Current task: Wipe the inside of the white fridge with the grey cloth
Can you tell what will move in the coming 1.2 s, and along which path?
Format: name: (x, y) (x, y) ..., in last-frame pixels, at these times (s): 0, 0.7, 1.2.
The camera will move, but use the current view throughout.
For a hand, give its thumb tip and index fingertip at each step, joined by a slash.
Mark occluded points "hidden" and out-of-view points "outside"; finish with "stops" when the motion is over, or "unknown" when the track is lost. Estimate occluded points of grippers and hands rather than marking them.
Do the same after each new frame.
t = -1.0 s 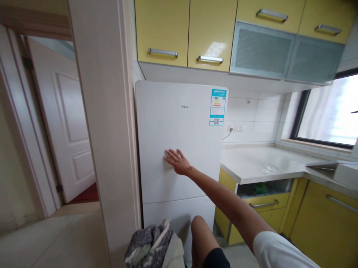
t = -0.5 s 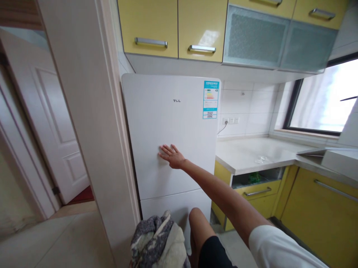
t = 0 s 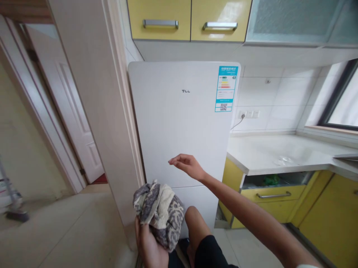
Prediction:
grey patterned cloth: (159, 214) (194, 176) (214, 166)
left hand: (148, 210)/(147, 203) (196, 183)/(181, 174) (220, 188)/(202, 167)
right hand: (173, 163)/(170, 163) (210, 199)/(204, 174) (214, 182)/(217, 173)

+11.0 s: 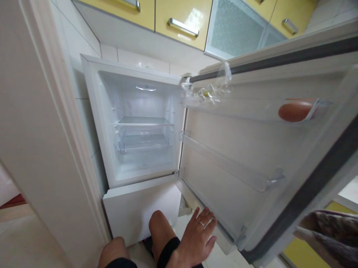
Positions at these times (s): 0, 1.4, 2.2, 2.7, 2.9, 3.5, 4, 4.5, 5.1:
grey patterned cloth: hidden (189, 209) (284, 235) (264, 240) (273, 209) (186, 169) (196, 179) (226, 201) (210, 163)
white upper fridge door: (255, 149) (246, 139) (250, 129) (250, 131) (250, 132) (249, 136) (249, 133) (252, 133) (251, 135)
left hand: (215, 240)/(220, 221) (193, 195)/(197, 190) (203, 192)/(206, 185) (200, 198)/(206, 184) (198, 203)/(205, 185) (200, 207)/(204, 187) (198, 207)/(203, 188) (197, 205)/(204, 188) (201, 205)/(204, 189)

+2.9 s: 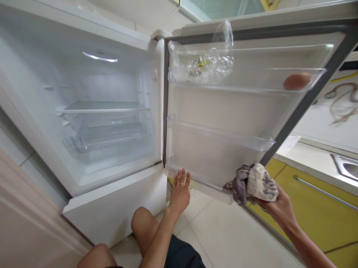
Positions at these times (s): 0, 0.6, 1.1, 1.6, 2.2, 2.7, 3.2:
grey patterned cloth: (252, 185) (168, 159) (179, 168) (210, 184) (193, 149) (172, 147) (218, 154)
right hand: (249, 192)/(251, 177) (174, 161)/(172, 154) (185, 175)/(182, 175) (219, 191)/(211, 189) (200, 157)/(199, 139) (180, 152)/(175, 140) (225, 162)/(226, 147)

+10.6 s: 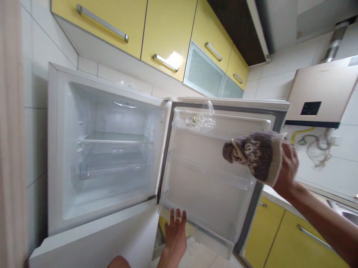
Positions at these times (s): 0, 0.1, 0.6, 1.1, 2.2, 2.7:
grey patterned cloth: hidden (243, 154) (183, 140) (170, 145) (246, 166) (292, 148)

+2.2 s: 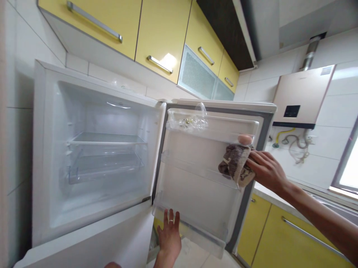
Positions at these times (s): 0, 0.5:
grey patterned cloth: (237, 165) (275, 147)
right hand: (248, 163)/(241, 162) (273, 151)/(274, 144)

